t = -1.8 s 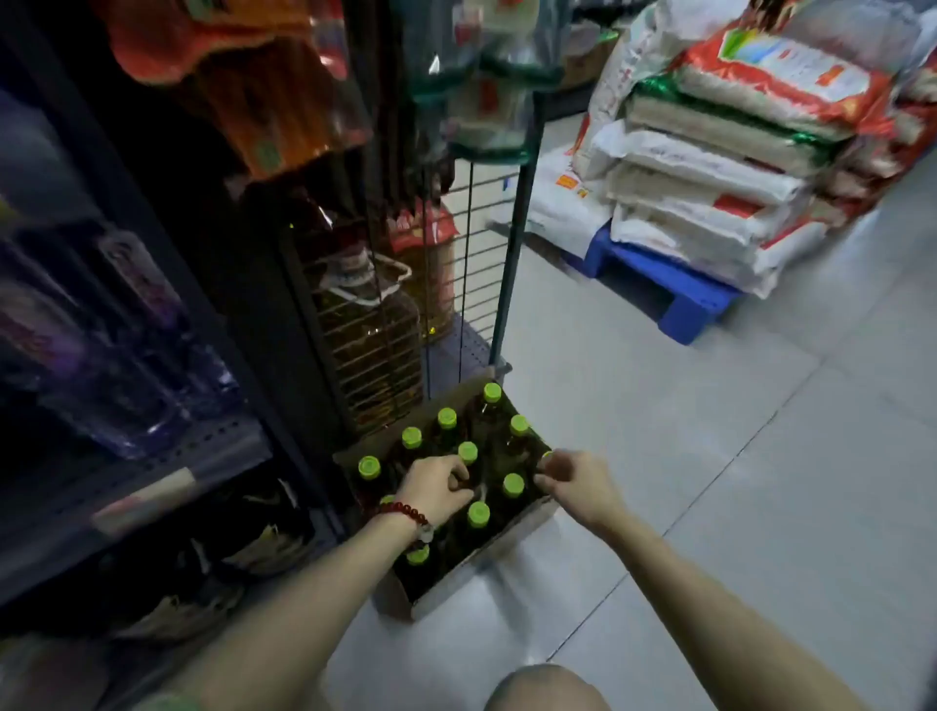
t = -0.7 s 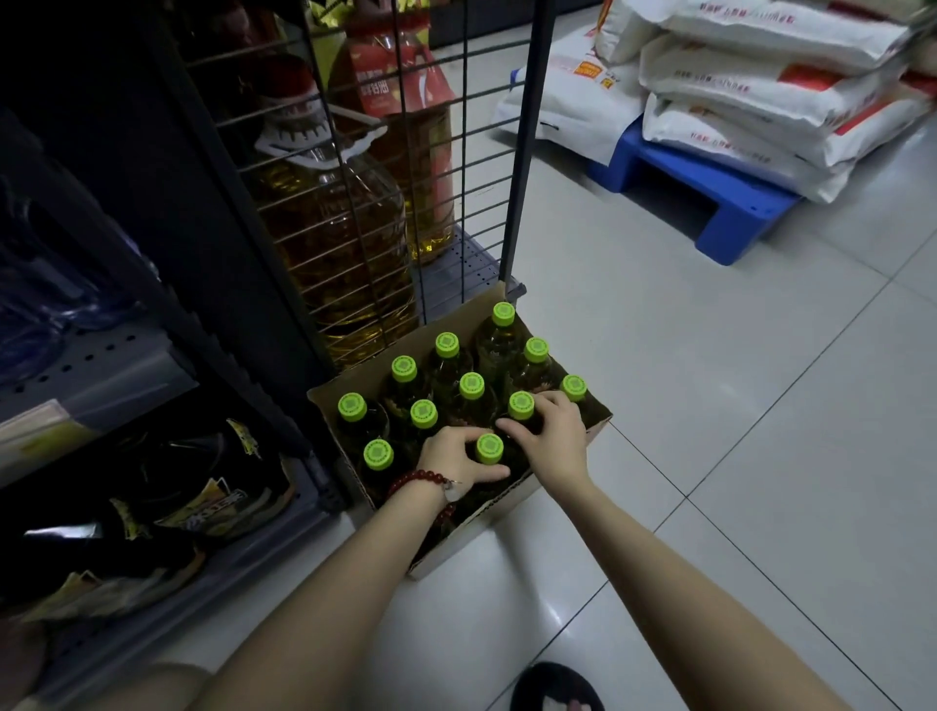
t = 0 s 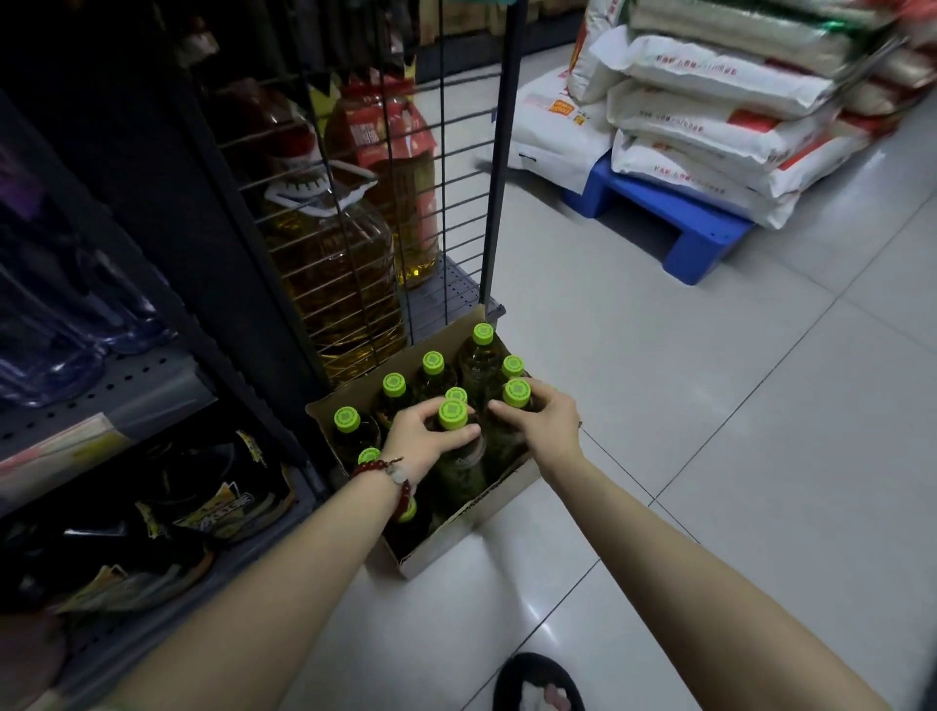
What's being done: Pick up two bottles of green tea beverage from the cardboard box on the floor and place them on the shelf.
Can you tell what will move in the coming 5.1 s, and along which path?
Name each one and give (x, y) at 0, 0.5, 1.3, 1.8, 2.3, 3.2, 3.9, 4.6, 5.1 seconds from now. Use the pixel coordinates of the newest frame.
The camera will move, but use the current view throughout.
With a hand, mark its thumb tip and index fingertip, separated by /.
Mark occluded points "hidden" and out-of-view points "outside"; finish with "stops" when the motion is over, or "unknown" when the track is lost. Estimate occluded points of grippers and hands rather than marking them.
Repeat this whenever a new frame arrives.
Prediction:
green tea bottle with green cap: (460, 460) (467, 66) hidden hidden hidden hidden hidden hidden hidden
green tea bottle with green cap: (508, 428) (606, 74) hidden hidden hidden hidden hidden hidden hidden
left hand: (479, 428)/(475, 410) (521, 27)/(512, 2) unknown
right hand: (487, 405)/(497, 389) (540, 43)/(567, 32) unknown

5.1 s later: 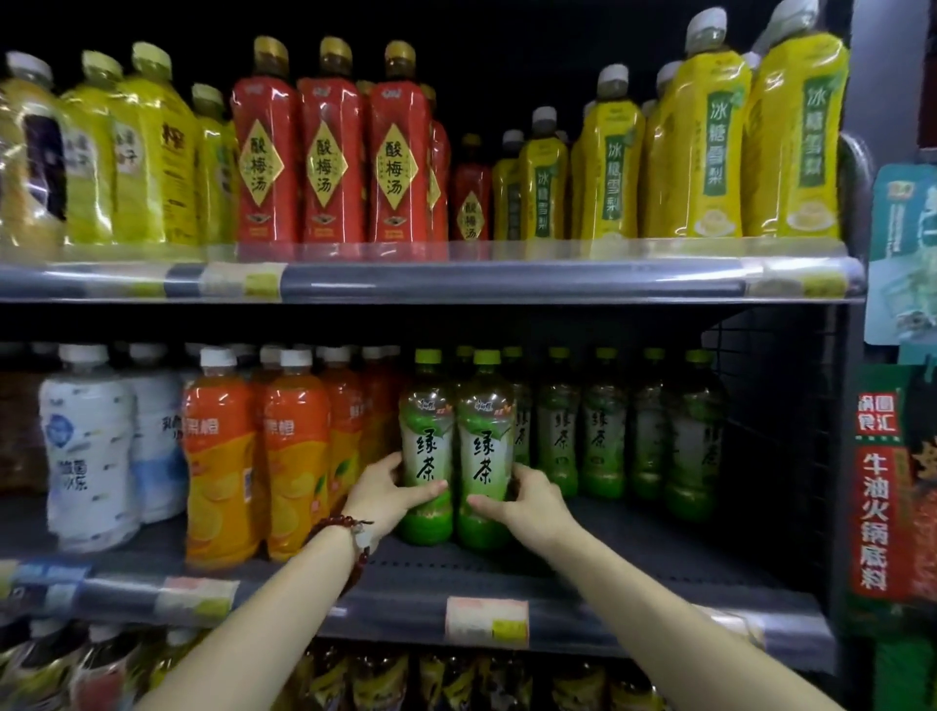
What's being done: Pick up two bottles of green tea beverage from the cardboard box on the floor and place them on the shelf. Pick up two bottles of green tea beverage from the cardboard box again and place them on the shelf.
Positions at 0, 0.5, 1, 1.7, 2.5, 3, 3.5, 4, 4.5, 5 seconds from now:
green tea bottle with green cap: (426, 447) (415, 447) (440, 474) stops
left hand: (448, 487)/(430, 454) (435, 489)/(411, 465) (460, 532)/(446, 499) outside outside outside outside outside outside outside
right hand: (467, 499)/(482, 473) (455, 495)/(480, 477) (504, 539)/(518, 505) outside outside outside outside outside outside outside

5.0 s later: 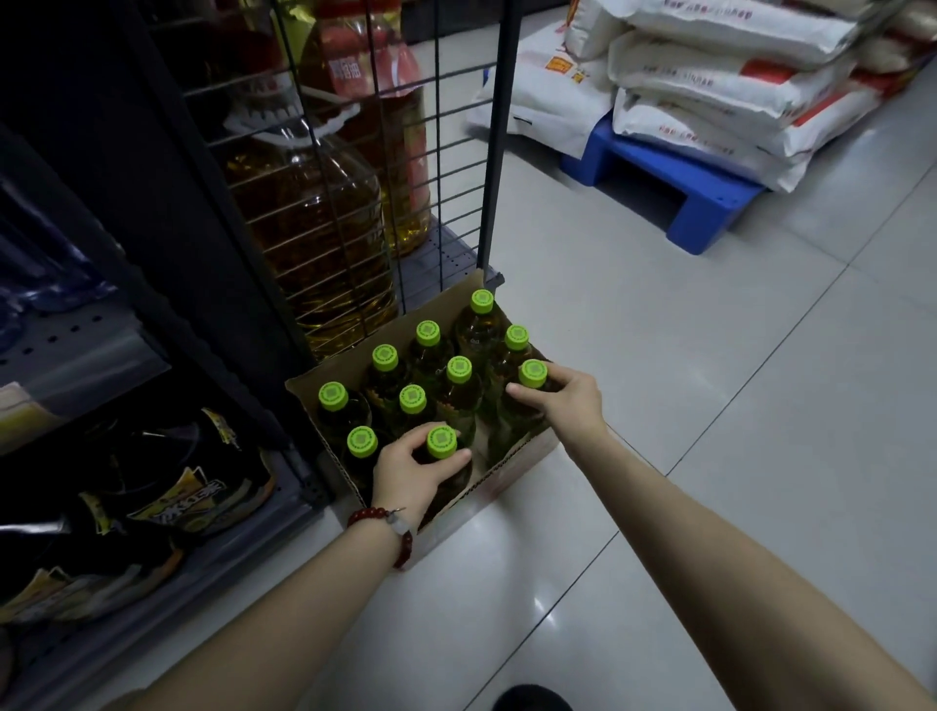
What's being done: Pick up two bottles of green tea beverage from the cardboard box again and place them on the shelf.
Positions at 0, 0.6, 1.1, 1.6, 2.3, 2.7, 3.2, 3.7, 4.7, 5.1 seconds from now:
green tea bottle with green cap: (444, 471) (478, 164) hidden hidden hidden hidden hidden hidden hidden hidden
green tea bottle with green cap: (520, 406) (618, 216) hidden hidden hidden hidden hidden hidden hidden hidden
left hand: (470, 452)/(462, 432) (510, 169)/(479, 146) unknown
right hand: (503, 390)/(514, 370) (598, 123)/(625, 84) unknown

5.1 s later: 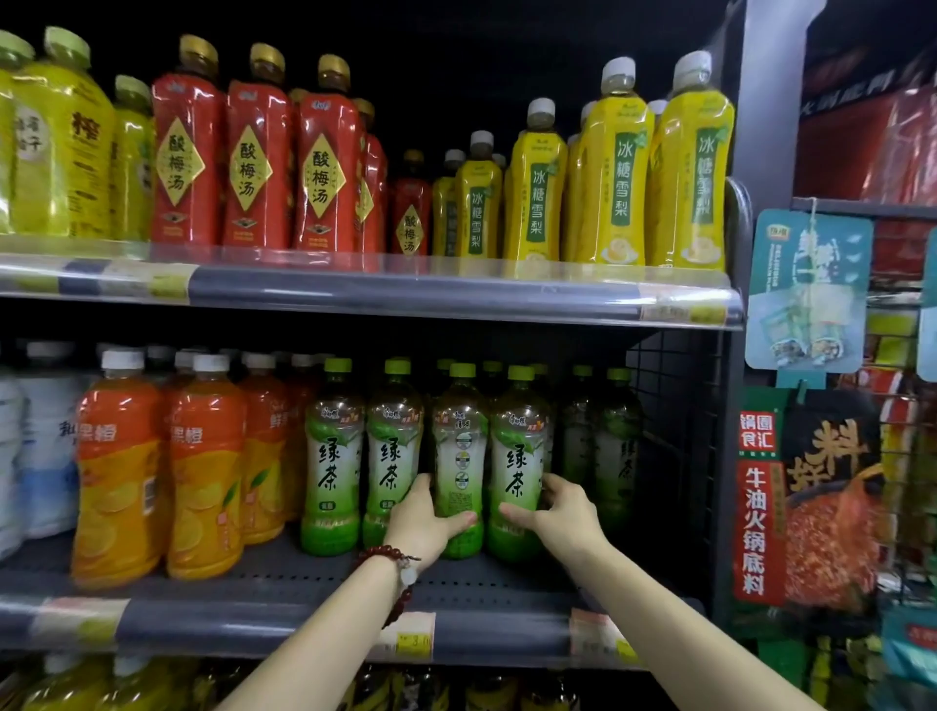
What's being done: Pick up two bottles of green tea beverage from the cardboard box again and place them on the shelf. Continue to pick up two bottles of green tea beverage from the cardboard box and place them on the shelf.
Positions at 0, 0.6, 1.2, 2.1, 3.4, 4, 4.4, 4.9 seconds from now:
green tea bottle with green cap: (460, 460) (458, 459) (460, 460) (476, 471) hidden hidden hidden hidden
green tea bottle with green cap: (517, 463) (517, 462) (518, 463) (537, 470) hidden hidden hidden hidden
left hand: (477, 512)/(434, 471) (466, 505)/(422, 470) (464, 509)/(425, 475) (571, 615)/(556, 576) outside outside outside outside
right hand: (498, 508)/(526, 478) (499, 506)/(536, 478) (499, 507)/(544, 474) (655, 615)/(643, 562) outside outside outside outside

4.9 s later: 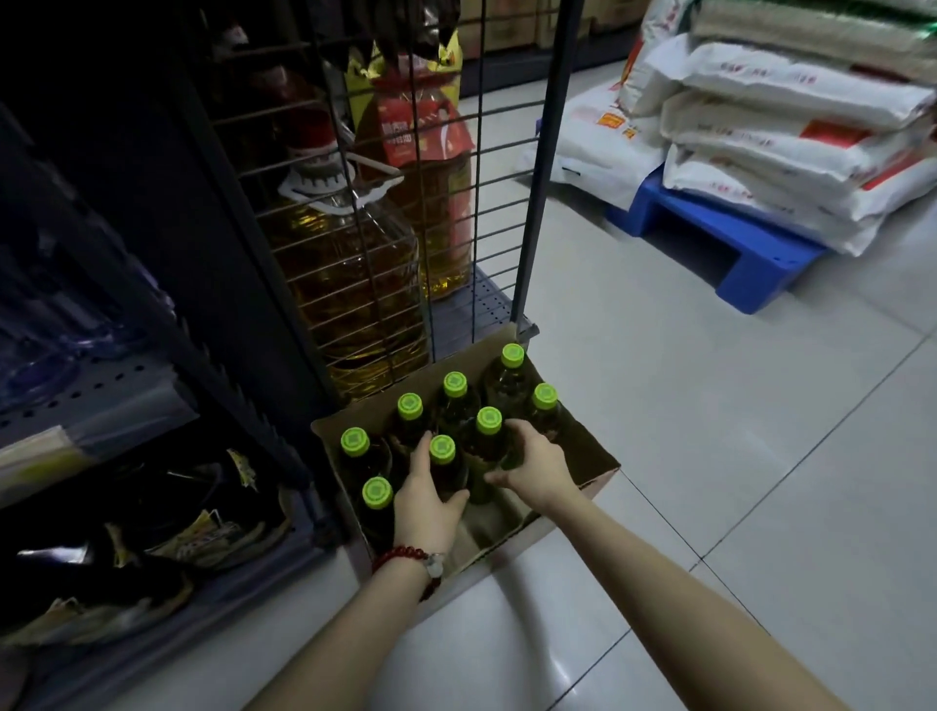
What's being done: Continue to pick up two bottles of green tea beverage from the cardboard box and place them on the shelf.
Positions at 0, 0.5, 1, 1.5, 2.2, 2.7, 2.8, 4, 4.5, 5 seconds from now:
green tea bottle with green cap: (447, 474) (451, 471) (452, 475) (444, 450) outside hidden hidden hidden hidden hidden
green tea bottle with green cap: (489, 449) (490, 444) (491, 446) (499, 434) outside hidden hidden hidden hidden hidden
left hand: (466, 491)/(427, 428) (473, 484)/(446, 433) (475, 491)/(447, 436) (475, 454)/(440, 391) outside unknown
right hand: (485, 478)/(506, 420) (478, 470)/(491, 410) (477, 474)/(488, 414) (483, 456)/(498, 390) outside unknown

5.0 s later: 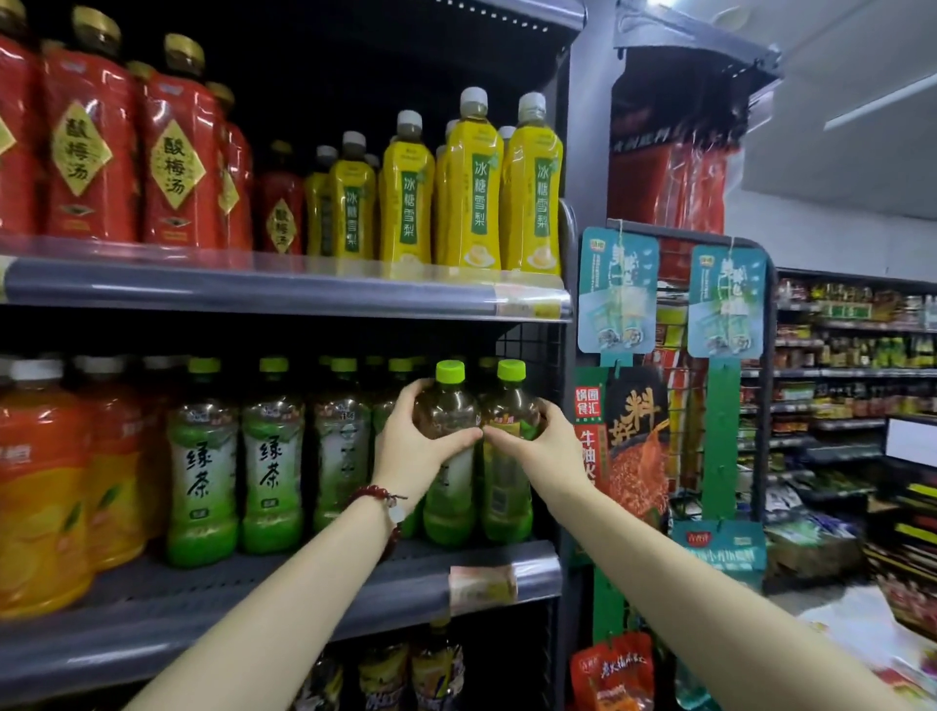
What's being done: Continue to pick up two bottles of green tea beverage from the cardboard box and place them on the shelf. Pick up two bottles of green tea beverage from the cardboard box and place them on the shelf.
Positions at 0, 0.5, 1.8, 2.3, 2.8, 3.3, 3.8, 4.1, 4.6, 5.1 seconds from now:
left hand: (482, 434)/(440, 381) (467, 474)/(431, 441) (463, 480)/(423, 447) (458, 483)/(425, 446) (459, 487)/(426, 449) (460, 495)/(440, 462) (511, 577)/(510, 543) (608, 670)/(604, 633) outside outside
right hand: (483, 429)/(519, 401) (497, 455)/(539, 420) (488, 482)/(516, 453) (496, 483)/(523, 453) (501, 487)/(529, 450) (503, 501)/(522, 470) (581, 575)/(579, 542) (672, 662)/(675, 630) outside outside

